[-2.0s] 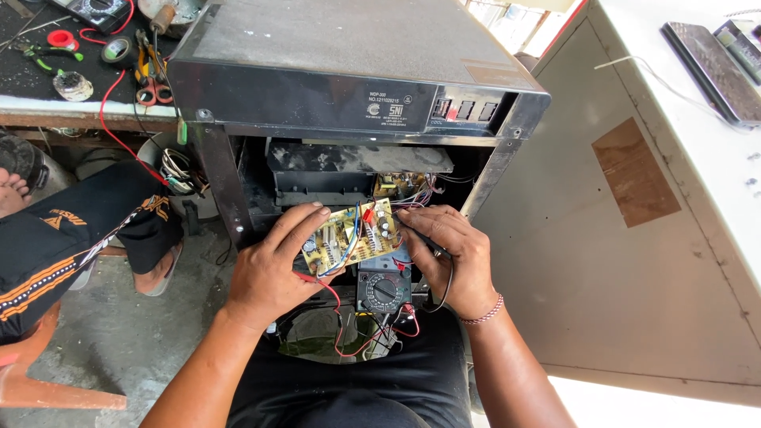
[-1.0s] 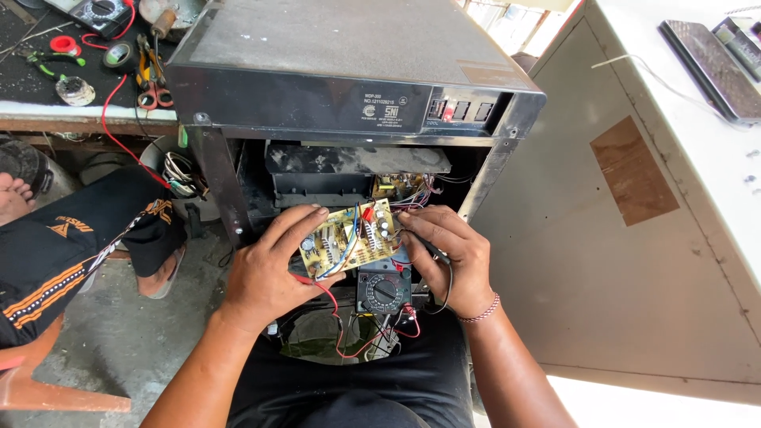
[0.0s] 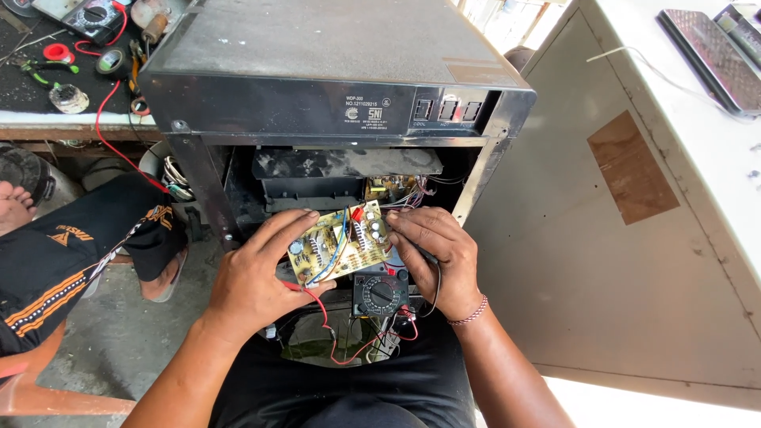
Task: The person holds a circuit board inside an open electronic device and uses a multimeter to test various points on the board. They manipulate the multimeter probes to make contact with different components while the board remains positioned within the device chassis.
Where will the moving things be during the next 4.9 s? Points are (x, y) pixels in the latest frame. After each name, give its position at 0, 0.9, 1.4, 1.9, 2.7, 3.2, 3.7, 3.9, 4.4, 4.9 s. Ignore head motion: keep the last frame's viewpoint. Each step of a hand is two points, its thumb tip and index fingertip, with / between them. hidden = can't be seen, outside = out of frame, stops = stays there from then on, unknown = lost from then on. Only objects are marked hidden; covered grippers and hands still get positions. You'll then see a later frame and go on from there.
red multimeter probe: (290, 285) (290, 285) (290, 298) (284, 390) (270, 401) (298, 398) (347, 402) (342, 406) (393, 347) (390, 369)
dark grey multimeter probe: (422, 252) (441, 252) (438, 301) (379, 354) (285, 347) (321, 345) (361, 357) (345, 354) (301, 345) (405, 349)
left hand: (324, 287)/(317, 219) (326, 288)/(317, 215) (329, 294)/(302, 228) (317, 404)/(314, 348) (286, 386)/(301, 370) (316, 391)/(334, 376) (337, 400)/(355, 398) (325, 395)/(350, 379) (308, 413)/(341, 400) (390, 418)/(404, 393)
right hand: (390, 236)/(387, 223) (433, 258)/(424, 233) (430, 297)/(421, 278) (395, 367)/(364, 333) outside/(397, 381) (391, 410)/(388, 407) (350, 422)/(340, 389) (362, 405)/(344, 403) (412, 377)/(399, 381) (394, 411)/(382, 406)

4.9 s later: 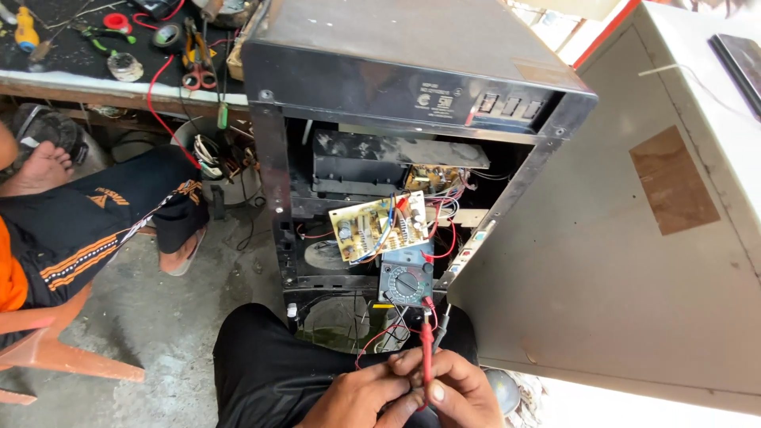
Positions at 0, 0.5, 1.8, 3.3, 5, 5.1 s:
red multimeter probe: (427, 350) (461, 327) (419, 363) outside outside outside
dark grey multimeter probe: (439, 334) (415, 406) (408, 367) outside hidden hidden
left hand: (423, 397)/(434, 376) (417, 412)/(419, 406) (411, 361)/(427, 349) outside unknown
right hand: (430, 388)/(417, 383) (464, 369)/(451, 358) (429, 386)/(431, 384) outside outside outside

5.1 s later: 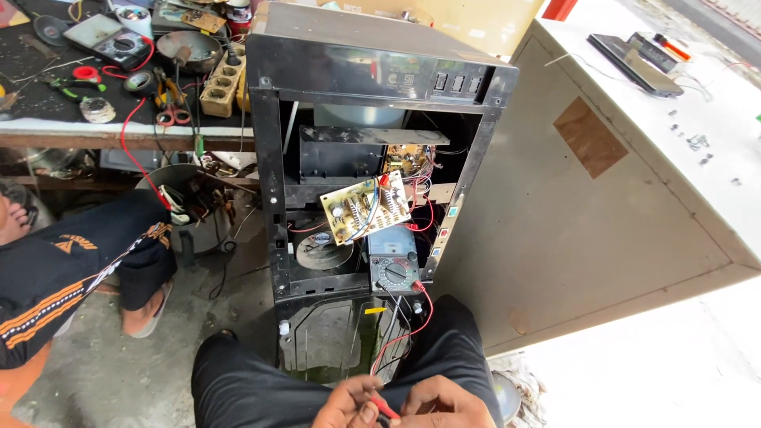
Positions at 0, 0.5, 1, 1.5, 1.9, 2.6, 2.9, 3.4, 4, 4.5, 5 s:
red multimeter probe: (384, 408) (415, 387) (429, 389) hidden hidden (479, 225) (458, 208) (436, 195) stops
dark grey multimeter probe: hidden hidden (417, 386) (438, 381) (400, 325) (332, 223) (355, 185) (359, 177) stops
left hand: (373, 403)/(379, 385) (446, 385)/(438, 375) (449, 376)/(449, 378) (441, 371)/(437, 364) (413, 367)/(422, 354) (343, 230)/(340, 204) (373, 190)/(374, 167) (375, 180)/(378, 162) (379, 179)/(386, 171) stops
right hand: outside/(402, 426) (437, 415)/(424, 404) (442, 404)/(436, 392) (458, 390)/(442, 390) (408, 388)/(412, 389) (488, 241)/(478, 236) (451, 210)/(446, 199) (431, 201)/(424, 187) (430, 198)/(420, 184) stops

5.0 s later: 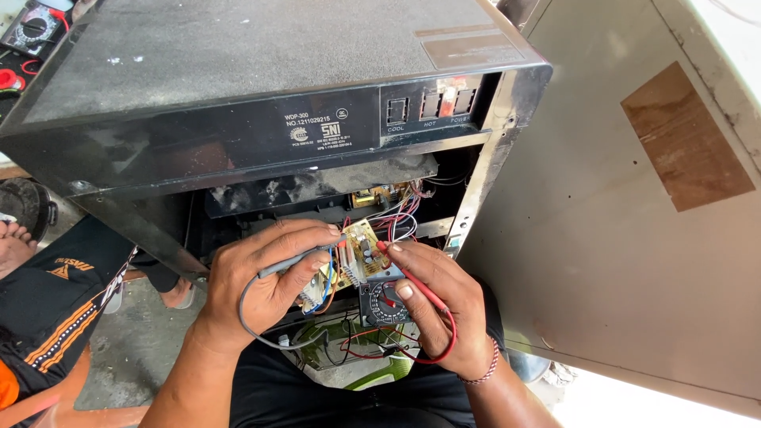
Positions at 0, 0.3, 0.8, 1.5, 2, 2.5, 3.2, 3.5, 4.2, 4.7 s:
red multimeter probe: (413, 277) (402, 278) (396, 281) (393, 282) (393, 283) (432, 279) (410, 283) (411, 281) stops
right hand: (403, 284)/(388, 250) (390, 286)/(378, 252) (383, 286)/(371, 250) (380, 284)/(368, 249) (380, 283)/(368, 249) (422, 286)/(415, 254) (399, 291)/(392, 259) (400, 289)/(392, 256) (394, 284)/(386, 254) (393, 282)/(383, 254)

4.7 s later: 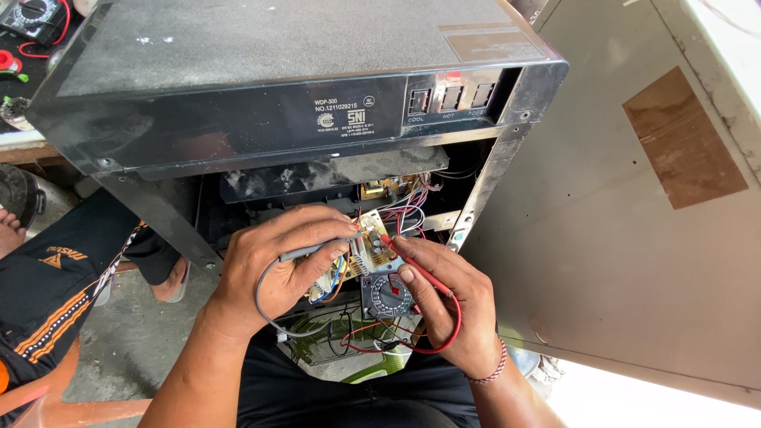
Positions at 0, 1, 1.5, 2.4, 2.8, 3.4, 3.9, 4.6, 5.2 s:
yellow circuit board: (353, 251) (353, 251) (353, 251) (343, 256) (342, 258) (339, 261) (338, 265) stops
red multimeter probe: (417, 266) (448, 289) (457, 290) (416, 247) (417, 242) (418, 244) (420, 247) (423, 239) (423, 238)
dark grey multimeter probe: (316, 247) (317, 246) (317, 246) (315, 244) (313, 239) (312, 238) (299, 225) (289, 229) (211, 318)
left hand: (340, 246)/(356, 232) (341, 248)/(354, 232) (343, 249)/(354, 231) (344, 242)/(355, 230) (340, 237)/(352, 222) (338, 236)/(350, 219) (301, 216)/(330, 202) (283, 226)/(321, 196) (245, 321)/(239, 292)
right hand: (405, 270)/(394, 243) (437, 292)/(427, 267) (440, 302)/(435, 279) (372, 274)/(396, 247) (374, 272)/(398, 241) (376, 276)/(398, 241) (381, 282)/(402, 238) (378, 284)/(402, 239) (383, 293)/(403, 239)

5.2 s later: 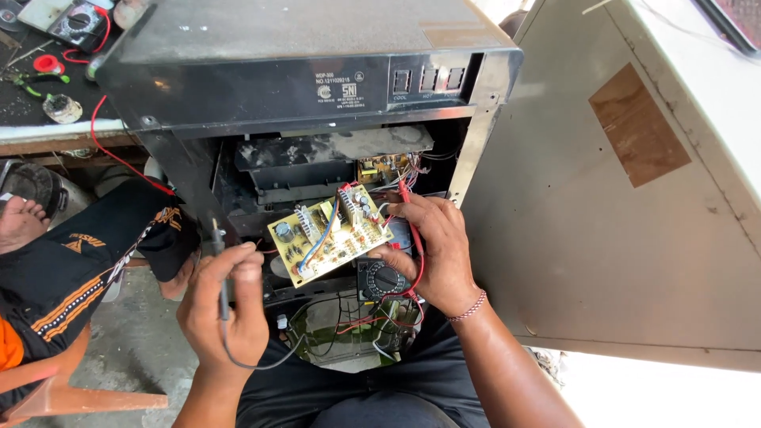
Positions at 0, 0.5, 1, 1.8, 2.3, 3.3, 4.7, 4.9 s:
yellow circuit board: (331, 234) (333, 235) (329, 231) (327, 225) (319, 226) (314, 225) (320, 226) (323, 226)
red multimeter probe: (409, 210) (410, 211) (406, 202) (398, 207) stops
dark grey multimeter probe: (221, 267) (253, 234) (263, 233) (260, 225) stops
left hand: (250, 273)/(246, 248) (324, 281)/(274, 215) (318, 275)/(276, 207) (314, 270)/(269, 203) stops
right hand: (373, 258)/(391, 212) (372, 256)/(392, 211) (368, 257)/(387, 204) (373, 229)/(378, 200) stops

